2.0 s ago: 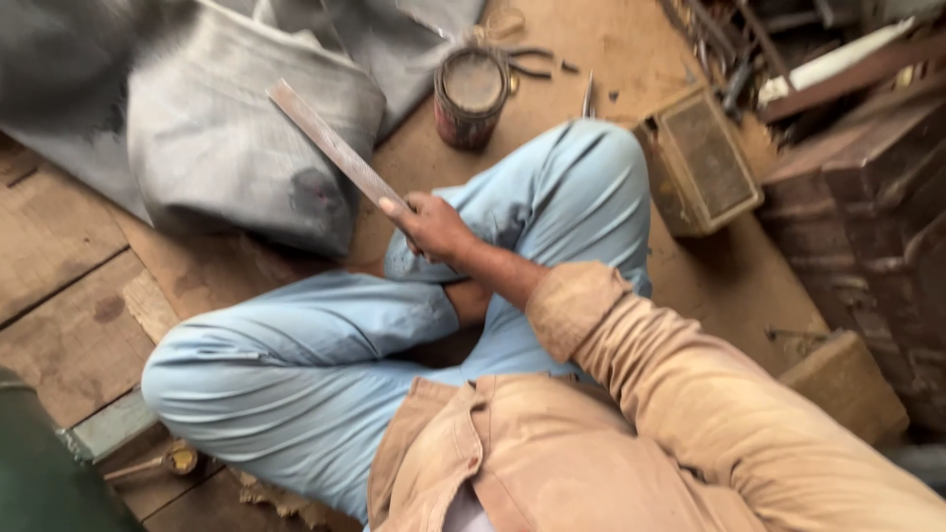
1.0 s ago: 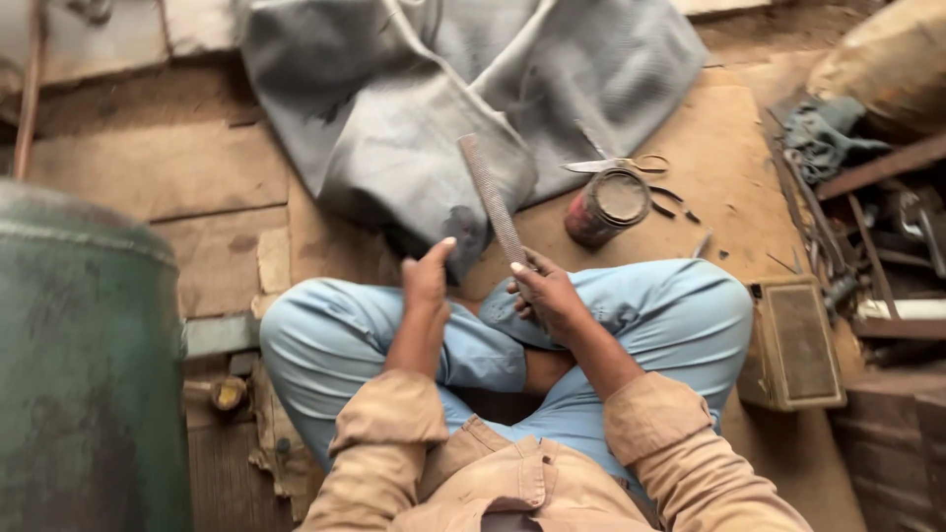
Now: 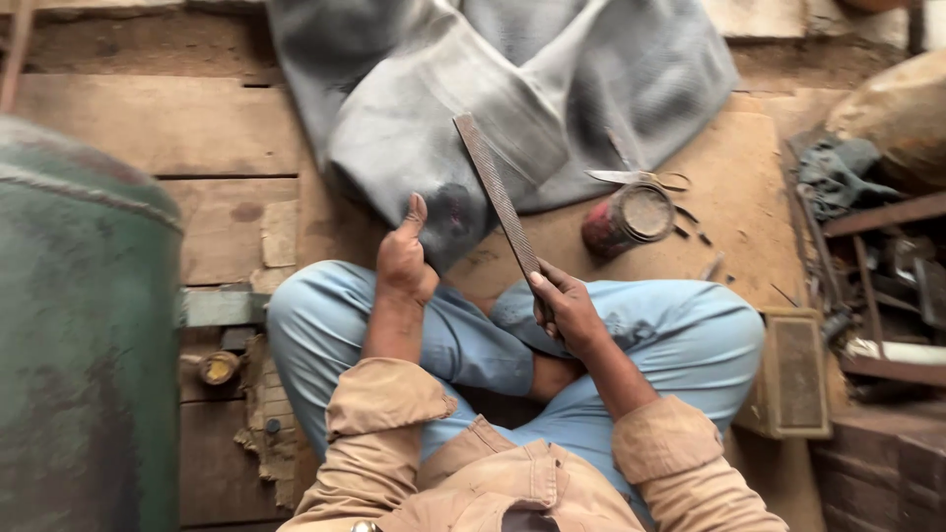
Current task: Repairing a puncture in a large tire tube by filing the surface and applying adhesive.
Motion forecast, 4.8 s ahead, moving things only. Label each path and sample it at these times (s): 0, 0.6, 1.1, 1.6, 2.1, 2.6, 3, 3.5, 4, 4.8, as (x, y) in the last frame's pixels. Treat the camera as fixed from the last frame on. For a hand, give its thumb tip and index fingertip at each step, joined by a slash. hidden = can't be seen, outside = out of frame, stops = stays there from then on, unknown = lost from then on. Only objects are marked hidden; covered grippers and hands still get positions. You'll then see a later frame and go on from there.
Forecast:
long flat metal file: (500, 201) (496, 198) (508, 207) (512, 215) (509, 216) (467, 171) (518, 261) (514, 214) (509, 142) (527, 247)
large grey rubber tire tube: (473, 81) (478, 60) (462, 67) (467, 81) (458, 76) (456, 76) (459, 72) (465, 71) (471, 78) (475, 75)
left hand: (417, 196)/(442, 197) (364, 134)/(393, 139) (434, 195)/(457, 191) (442, 196)/(462, 192) (468, 235)/(471, 236) (463, 236)/(464, 234) (465, 234)/(464, 234) (464, 236)/(466, 234) (471, 232)/(473, 229) (475, 230)/(475, 226)
right hand: (535, 274)/(526, 260) (523, 264)/(512, 248) (531, 268)/(519, 270) (531, 273)/(524, 273) (536, 285)/(537, 266) (499, 253)/(505, 223) (544, 323)/(546, 295) (541, 272)/(546, 245) (528, 221)/(536, 196) (547, 299)/(552, 268)

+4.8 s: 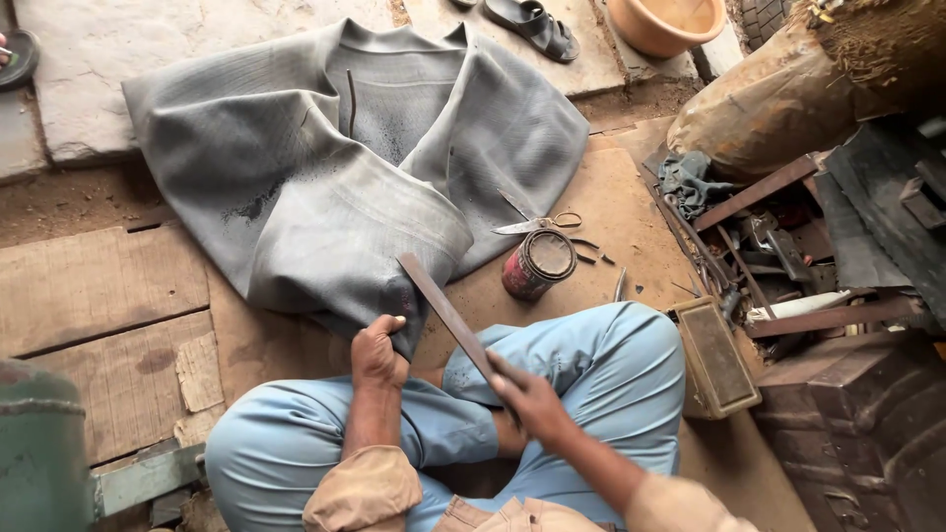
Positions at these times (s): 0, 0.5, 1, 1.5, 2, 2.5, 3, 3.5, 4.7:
long flat metal file: (451, 319) (417, 261) (394, 237) (388, 259) (421, 307) (443, 315) (409, 275) (360, 260) (371, 279)
large grey rubber tire tube: (359, 174) (360, 167) (362, 190) (352, 188) (347, 185) (350, 193) stops
left hand: (398, 316)/(397, 313) (399, 316)/(398, 313) (394, 326)/(396, 324) (396, 323)/(396, 322) (395, 323)/(395, 323) (396, 329)/(397, 332) (401, 333)/(400, 320) (403, 330)/(404, 327) (400, 330)/(400, 328)
right hand: (483, 362)/(479, 331) (460, 314)/(457, 286) (434, 300)/(433, 277) (432, 325)/(432, 298) (470, 363)/(464, 338) (487, 361)/(481, 335) (456, 331)/(452, 306) (416, 318)/(413, 287) (433, 342)/(428, 310)

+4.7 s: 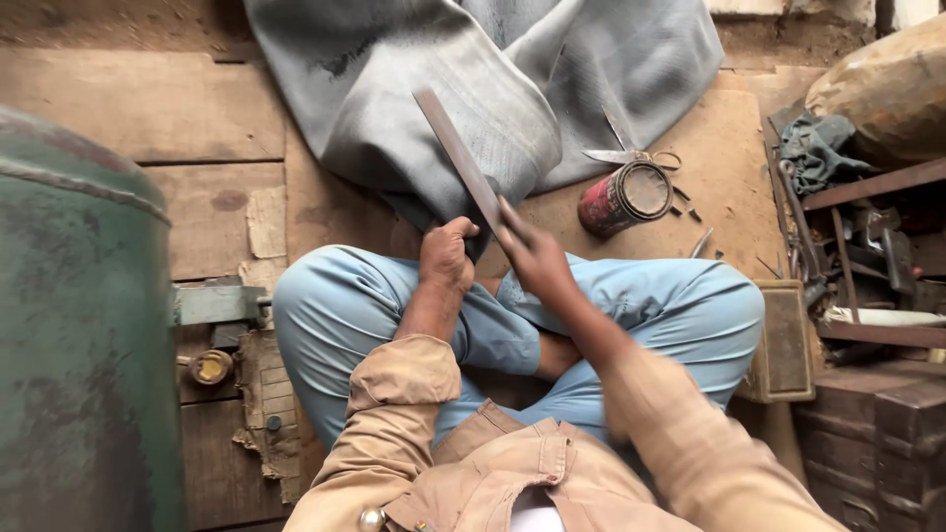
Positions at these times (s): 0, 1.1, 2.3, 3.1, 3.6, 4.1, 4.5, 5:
long flat metal file: (463, 160) (512, 259) (518, 260) (494, 216) (526, 264) (514, 183) (461, 142) (494, 221)
right hand: (507, 242)/(509, 209) (547, 322)/(548, 291) (562, 320)/(563, 292) (536, 297)/(536, 263) (569, 328)/(566, 298) (555, 265)/(559, 236) (501, 235)/(508, 200) (537, 301)/(541, 267)

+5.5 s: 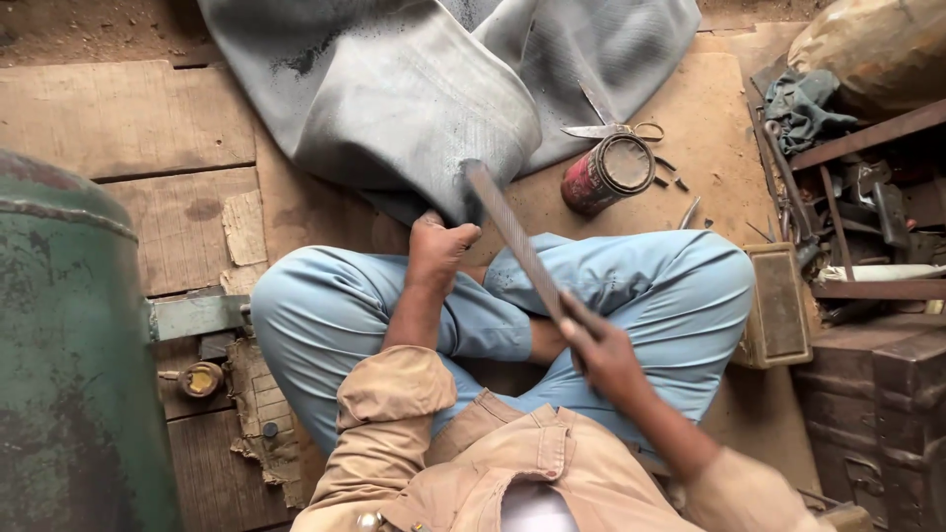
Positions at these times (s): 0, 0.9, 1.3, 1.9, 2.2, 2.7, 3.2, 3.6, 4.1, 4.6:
long flat metal file: (519, 244) (451, 122) (519, 260) (512, 242) (481, 104) (478, 163) (512, 241) (501, 144) (482, 106) (494, 165)
left hand: (475, 229)/(468, 211) (470, 226)/(467, 224) (470, 230)/(465, 233) (467, 230)/(465, 234) (470, 229)/(469, 233) (462, 228)/(459, 220) (469, 230)/(467, 219) (470, 228)/(468, 221) stops
right hand: (556, 311)/(552, 283) (495, 220)/(497, 188) (554, 318)/(552, 287) (542, 303)/(542, 274) (504, 200)/(510, 170) (509, 256)/(511, 227) (541, 307)/(539, 281) (529, 223)/(532, 197) (507, 188)/(508, 167) (516, 237)/(519, 212)

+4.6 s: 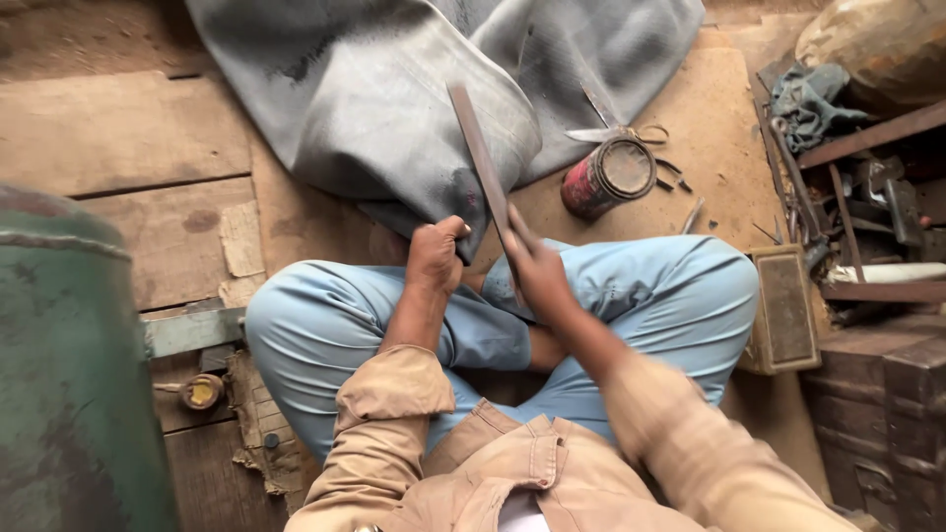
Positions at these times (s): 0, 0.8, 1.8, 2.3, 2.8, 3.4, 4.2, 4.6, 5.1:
long flat metal file: (485, 166) (464, 103) (483, 109) (485, 105) (494, 140) (494, 223) (439, 147) (513, 245) (504, 201)
large grey rubber tire tube: (429, 65) (426, 55) (417, 84) (421, 84) (434, 74) (427, 41) (426, 55) (421, 65) (421, 63)
left hand: (465, 225)/(463, 229) (461, 230)/(462, 229) (423, 184)/(443, 186) (413, 188)/(431, 188) (437, 193)/(452, 193) (436, 191)/(458, 186) stops
right hand: (509, 241)/(513, 214) (500, 188)/(503, 163) (518, 164)/(518, 184) (520, 154)/(518, 178) (527, 195)/(522, 211) (531, 289)/(527, 255) (488, 220)/(486, 185) (553, 299)/(547, 269) (545, 259)/(539, 224)

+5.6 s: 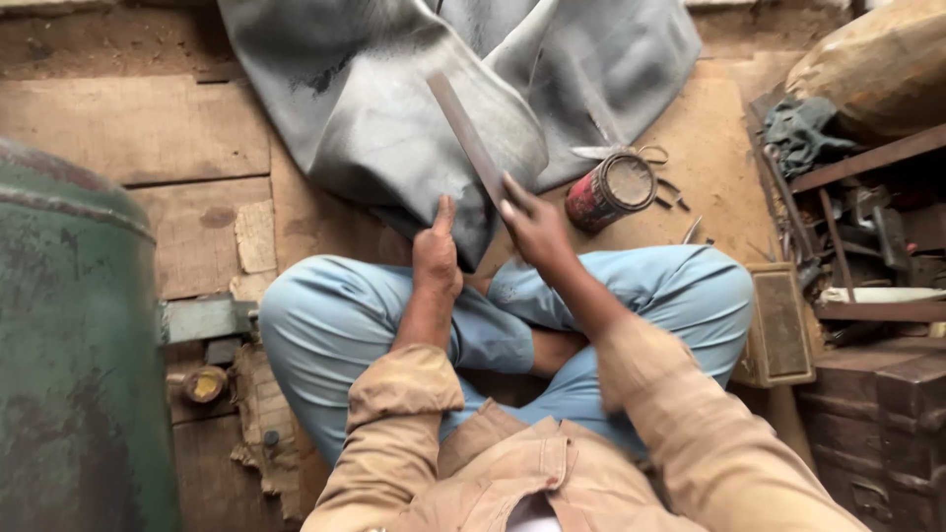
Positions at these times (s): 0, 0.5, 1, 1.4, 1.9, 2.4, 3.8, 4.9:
long flat metal file: (471, 143) (458, 171) (499, 232) (501, 171) (470, 135) (475, 161) (490, 132) (564, 160)
large grey rubber tire tube: (442, 77) (450, 86) (440, 82) (442, 76) (451, 52) (454, 54) (455, 63) (461, 62)
left hand: (446, 194)/(467, 199) (447, 194)/(475, 203) (444, 192)/(470, 198) (443, 199)/(461, 201) (447, 196)/(463, 196) (469, 220)/(470, 220) (471, 215)/(474, 210) (437, 178)/(459, 183)
right hand: (507, 216)/(508, 185) (503, 243)/(504, 212) (540, 294)/(537, 265) (539, 235)/(540, 207) (502, 197)/(502, 171) (518, 219)/(512, 197) (522, 193)/(518, 172) (574, 237)/(568, 264)

